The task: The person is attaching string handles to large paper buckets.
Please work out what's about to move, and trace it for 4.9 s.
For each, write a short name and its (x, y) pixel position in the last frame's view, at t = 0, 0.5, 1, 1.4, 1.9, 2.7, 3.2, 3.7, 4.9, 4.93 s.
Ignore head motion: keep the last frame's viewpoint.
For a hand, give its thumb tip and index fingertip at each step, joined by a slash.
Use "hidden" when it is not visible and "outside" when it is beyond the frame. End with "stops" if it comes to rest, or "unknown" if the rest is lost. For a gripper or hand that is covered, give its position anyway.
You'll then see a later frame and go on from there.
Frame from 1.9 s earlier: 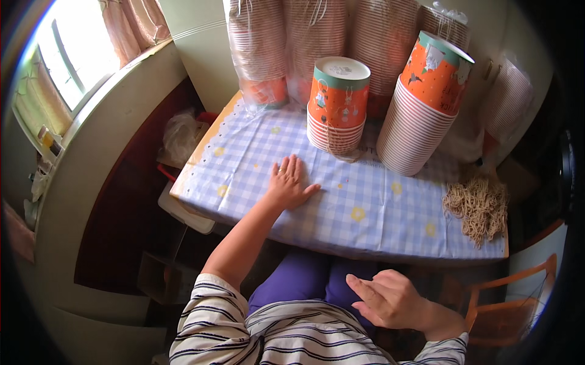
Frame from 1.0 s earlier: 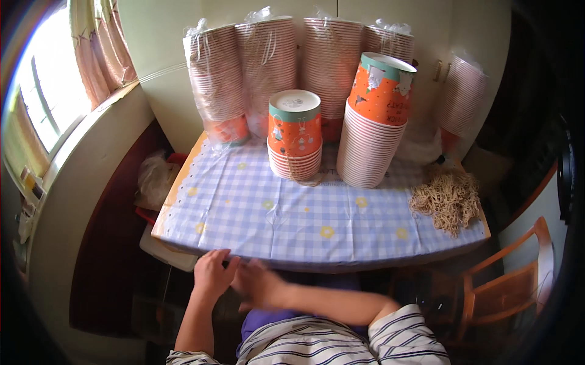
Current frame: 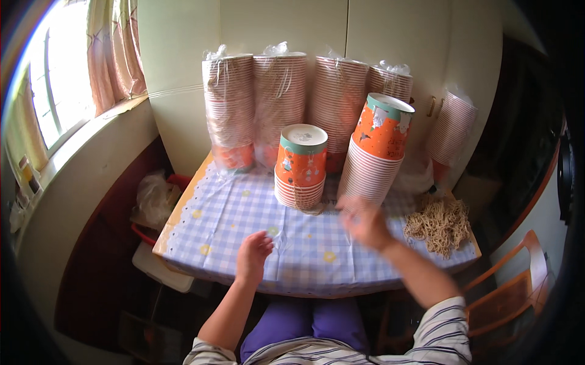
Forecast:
orange paper bucket with white interior: (382, 126) (382, 128) (385, 117) (399, 92) (443, 88) (342, 235) (342, 240) (340, 244) (337, 249) (337, 249)
left hand: (257, 236)/(266, 233) (310, 238)/(310, 237) (308, 238)/(309, 237) (309, 238)/(309, 236) (308, 237)/(307, 236) (311, 223)/(315, 214) (312, 223)/(317, 217) (313, 220)/(321, 214) (320, 218)/(319, 219) (320, 217)/(319, 218)
right hand: (341, 219)/(346, 207) (386, 116)/(393, 105) (392, 104)/(401, 95) (410, 77)/(418, 70) (476, 117)/(479, 111) (379, 241)/(376, 237) (373, 225)/(367, 217) (367, 223)/(363, 217) (366, 225)/(360, 220) (366, 226)/(360, 221)

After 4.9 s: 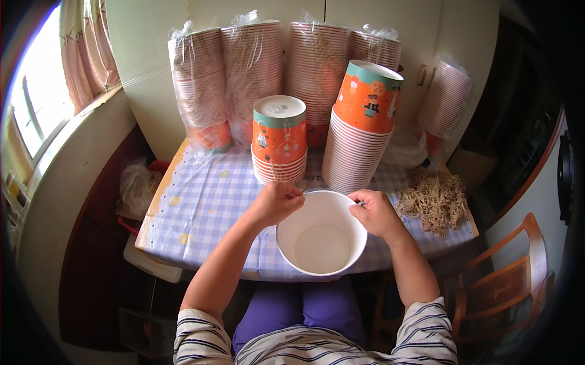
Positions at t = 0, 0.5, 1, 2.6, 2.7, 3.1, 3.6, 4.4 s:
orange paper bucket with white interior: (322, 233) (322, 234) (321, 234) (335, 214) stops
left hand: (301, 199)/(300, 199) (301, 203)/(300, 199) (302, 206)/(296, 200) (275, 208)/(268, 192) (276, 207)/(268, 190) (285, 201)/(272, 184) (290, 200)/(274, 181) (291, 199)/(273, 178)
right hand: (352, 206)/(345, 200) (353, 208)/(346, 202) (352, 206)/(344, 200) (367, 193)/(355, 190) unknown

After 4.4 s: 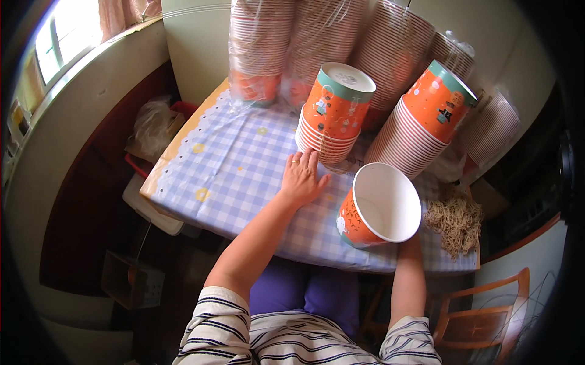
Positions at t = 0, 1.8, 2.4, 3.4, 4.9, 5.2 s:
orange paper bucket with white interior: (378, 208) (378, 208) (378, 208) (378, 208) (345, 205) (345, 205)
left hand: (327, 177)/(314, 149) (328, 167)/(322, 135) (318, 165)/(311, 140) (342, 166)/(346, 152) (304, 159)/(309, 161) (305, 161)/(310, 163)

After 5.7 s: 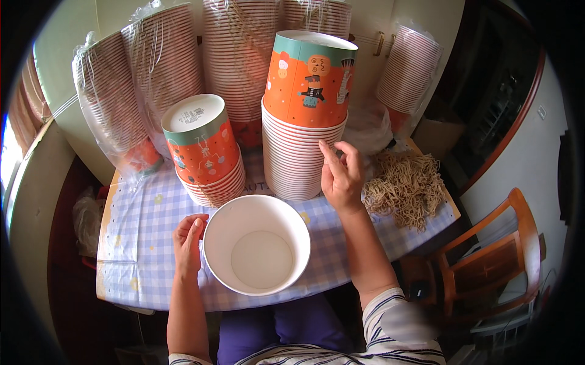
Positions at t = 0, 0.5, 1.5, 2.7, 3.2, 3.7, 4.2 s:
right hand: (331, 161)/(323, 141) (332, 163)/(323, 145) (331, 168)/(322, 151) (328, 169)/(318, 155) (326, 171)/(316, 158) stops

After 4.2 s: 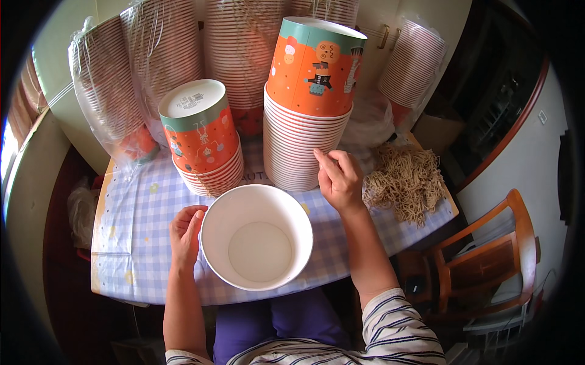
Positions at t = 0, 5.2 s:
right hand: (326, 166)/(317, 150) (318, 188)/(307, 169)

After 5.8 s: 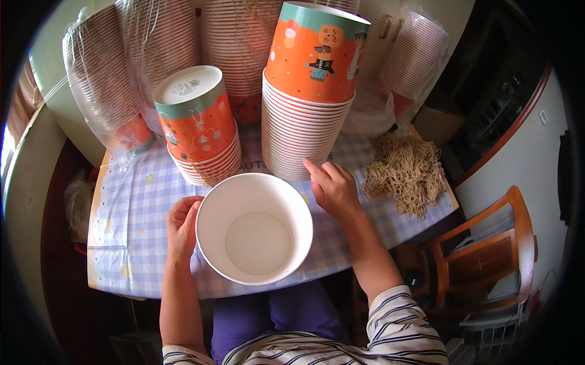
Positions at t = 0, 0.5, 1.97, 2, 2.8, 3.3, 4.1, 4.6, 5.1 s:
orange paper bucket with white interior: (254, 229) hidden (232, 235) (228, 232) (209, 228) stops
right hand: (317, 177)/(307, 160) (317, 180)/(306, 164) (316, 181)/(304, 165) (316, 181)/(305, 165) (317, 182)/(306, 167) (316, 182)/(305, 168) (314, 184)/(303, 170) (313, 187)/(302, 173) (313, 188)/(302, 174)

